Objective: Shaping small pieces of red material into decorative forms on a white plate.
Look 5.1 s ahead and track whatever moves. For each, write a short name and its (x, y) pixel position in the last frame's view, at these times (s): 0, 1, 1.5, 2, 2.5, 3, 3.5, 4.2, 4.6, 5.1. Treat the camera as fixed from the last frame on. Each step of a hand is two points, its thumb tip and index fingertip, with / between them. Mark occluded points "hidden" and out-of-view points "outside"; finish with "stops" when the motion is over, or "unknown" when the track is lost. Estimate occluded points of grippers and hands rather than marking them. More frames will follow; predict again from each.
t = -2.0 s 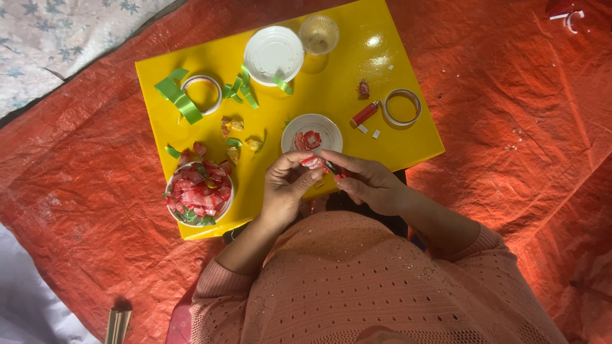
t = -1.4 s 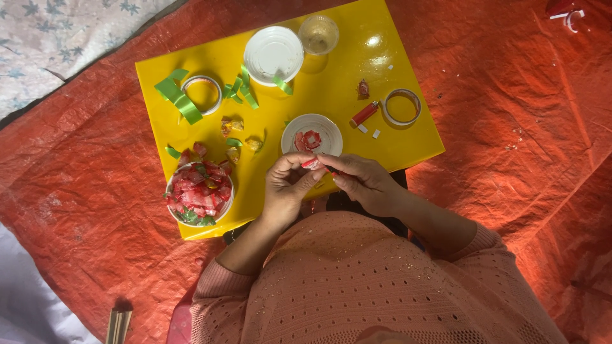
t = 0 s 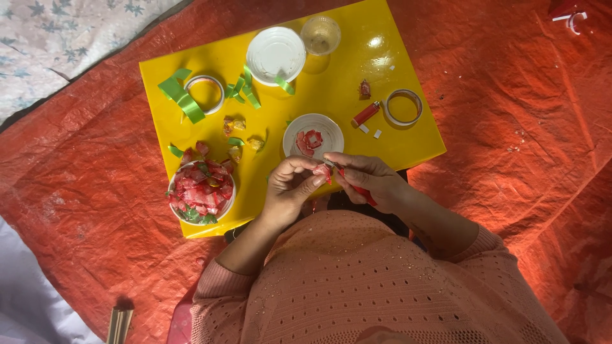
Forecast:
red and white wrapped candy: (321, 172) (317, 166) (318, 167) (317, 166) (317, 167) (320, 158) (322, 170) (324, 177) (320, 171) (322, 170)
small red-handled snips: (352, 183) (344, 176) (346, 175) (347, 179) (346, 175) (353, 181) (350, 187) (363, 179) (345, 179) (346, 178)
left hand: (321, 178)/(314, 166) (321, 177)/(315, 153) (320, 176)/(315, 154) (319, 176)/(314, 157) (320, 175)/(315, 158) (318, 167)/(310, 161) (318, 165)/(319, 153) (317, 174)/(320, 165) stops
right hand: (349, 172)/(331, 151) (348, 180)/(328, 157) (349, 176)/(329, 158) (350, 180)/(329, 158) (348, 179)/(328, 159) (350, 174)/(331, 154) (346, 180)/(327, 162) (360, 171)/(342, 149) (350, 186)/(328, 165) (349, 183)/(328, 163)

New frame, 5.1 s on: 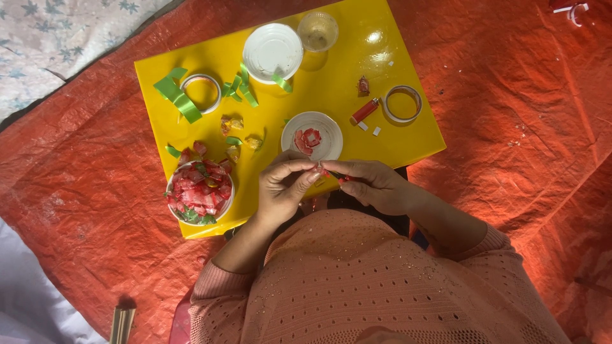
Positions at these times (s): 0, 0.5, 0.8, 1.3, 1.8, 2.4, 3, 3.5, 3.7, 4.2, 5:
red and white wrapped candy: (320, 171) (323, 174) (322, 178) (323, 180) (324, 188) (321, 173) (317, 159) (319, 165) (319, 165) (319, 165) (315, 157)
small red-handled snips: (344, 179) (347, 184) (352, 190) (352, 192) (357, 184) (341, 183) (339, 179) (340, 182) (341, 182) (350, 186) (336, 177)
left hand: (318, 172)/(315, 163) (318, 171)/(317, 168) (316, 174)/(316, 173) (317, 177)/(317, 176) (318, 181)/(320, 180) (313, 171)/(315, 168) (325, 175)/(314, 147) (323, 173)/(321, 150) (324, 173)/(321, 150) (327, 175)/(323, 153) (319, 170)/(310, 140)
right hand: (347, 184)/(326, 163) (347, 180)/(326, 164) (347, 183)/(327, 166) (347, 184)/(327, 166) (353, 175)/(334, 154) (348, 187)/(326, 163) (343, 180)/(324, 157) (344, 180)/(325, 161) (344, 180)/(325, 163) (347, 179)/(328, 161) (334, 183)/(316, 150)

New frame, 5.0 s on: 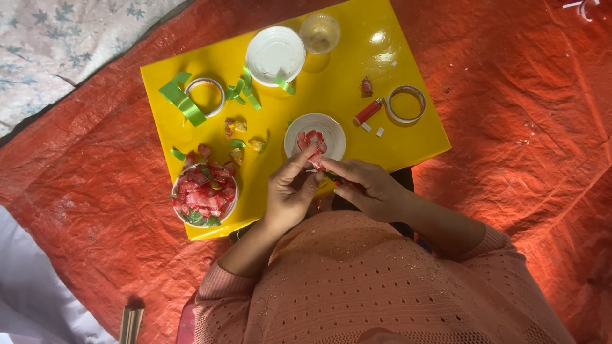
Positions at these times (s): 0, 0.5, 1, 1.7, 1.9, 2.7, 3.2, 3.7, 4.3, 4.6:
red and white wrapped candy: (317, 161) (320, 159) (319, 167) (316, 176) (330, 178) (369, 178) (392, 178) (392, 183) (337, 170) (318, 154)
small red-handled snips: (338, 181) (338, 183) (355, 166) (375, 147) (380, 166) (409, 179) (428, 188) (430, 190) (371, 158) (361, 141)
left hand: (320, 173)/(312, 143) (325, 175)/(317, 145) (327, 175)/(322, 158) (325, 181)/(321, 170) (332, 183)/(326, 177) (351, 185)/(359, 173) unknown
right hand: (336, 186)/(317, 153) (337, 185)/(320, 161) (337, 182)/(323, 163) (369, 153)/(383, 117) (363, 161)/(368, 151) (389, 198)/(394, 195) (399, 181)/(402, 175) (402, 183)/(402, 179) (341, 155)/(341, 149) (337, 143)/(325, 139)

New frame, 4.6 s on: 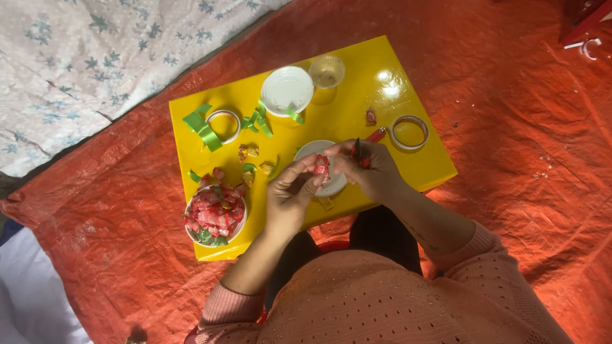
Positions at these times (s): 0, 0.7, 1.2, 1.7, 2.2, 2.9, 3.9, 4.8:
red and white wrapped candy: (322, 168) (320, 167) (317, 173) (312, 176) (314, 180) stops
small red-handled snips: (361, 157) (342, 179) (341, 182) (333, 189) (338, 189) (338, 189) (341, 191) (342, 192)
left hand: (323, 178)/(316, 158) (323, 181)/(315, 157) (308, 175)/(309, 160) (313, 184)/(317, 163) (311, 178)/(319, 166) (327, 188)/(324, 165) (326, 191)/(326, 179) (325, 191)/(327, 169)
right hand: (339, 158)/(329, 155) (337, 180)/(325, 157) (339, 188)/(328, 161) (334, 190)/(318, 170) (337, 196)/(320, 172) (343, 192)/(326, 174) (337, 196)/(320, 172) (348, 198)/(330, 175)

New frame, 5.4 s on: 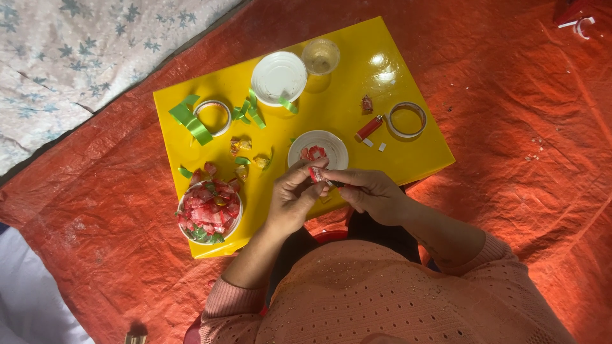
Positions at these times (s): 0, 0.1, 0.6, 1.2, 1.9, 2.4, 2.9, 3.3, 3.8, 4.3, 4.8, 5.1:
small red-handled snips: (342, 186) (342, 185) (343, 183) (340, 189) (363, 187) (341, 188) (341, 186) (345, 183) stops
left hand: (323, 186)/(325, 160) (323, 186)/(326, 161) (316, 181)/(310, 152) (325, 188)/(318, 160) (321, 187)/(307, 160) (320, 184)/(306, 156) (320, 184)/(308, 156) (323, 183)/(311, 153) (324, 183)/(312, 152) (324, 184)/(312, 161) (329, 186)/(321, 174) (328, 186)/(321, 179)
right hand: (345, 190)/(327, 172) (346, 189)/(327, 172) (342, 185)/(325, 163) (344, 194)/(328, 177) (358, 181)/(344, 159) (340, 195)/(325, 165) (337, 187)/(318, 165) (347, 185)/(328, 168) (339, 191)/(321, 165) (344, 191)/(326, 160) (344, 190)/(322, 169) (350, 190)/(330, 175)

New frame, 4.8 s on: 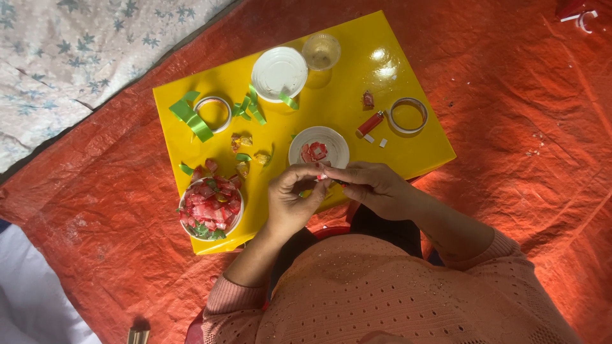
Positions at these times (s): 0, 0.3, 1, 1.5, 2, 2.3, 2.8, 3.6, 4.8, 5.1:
red and white wrapped candy: (321, 176) (323, 176) (328, 178) (323, 171) (320, 171) (322, 172) (319, 171) (321, 179) (316, 167) (332, 166)
small red-handled snips: (348, 184) (348, 183) (355, 191) (367, 182) (343, 184) (344, 185) (344, 182) (367, 180) (385, 164) (370, 167)
left hand: (330, 182)/(323, 170) (330, 182)/(323, 175) (331, 184)/(324, 177) (325, 183)/(320, 182) (328, 179)/(313, 163) (330, 178)/(317, 166) (331, 176)/(318, 164) (320, 175)/(323, 165) (315, 165)/(313, 157) (333, 174)/(324, 165)
right hand: (346, 185)/(324, 164) (352, 185)/(332, 170) (353, 182)/(332, 170) (363, 176)/(346, 156) (341, 189)/(322, 162) (345, 186)/(324, 164) (342, 183)/(322, 165) (363, 171)/(351, 139) (360, 172)/(362, 177) (340, 168)/(341, 161)

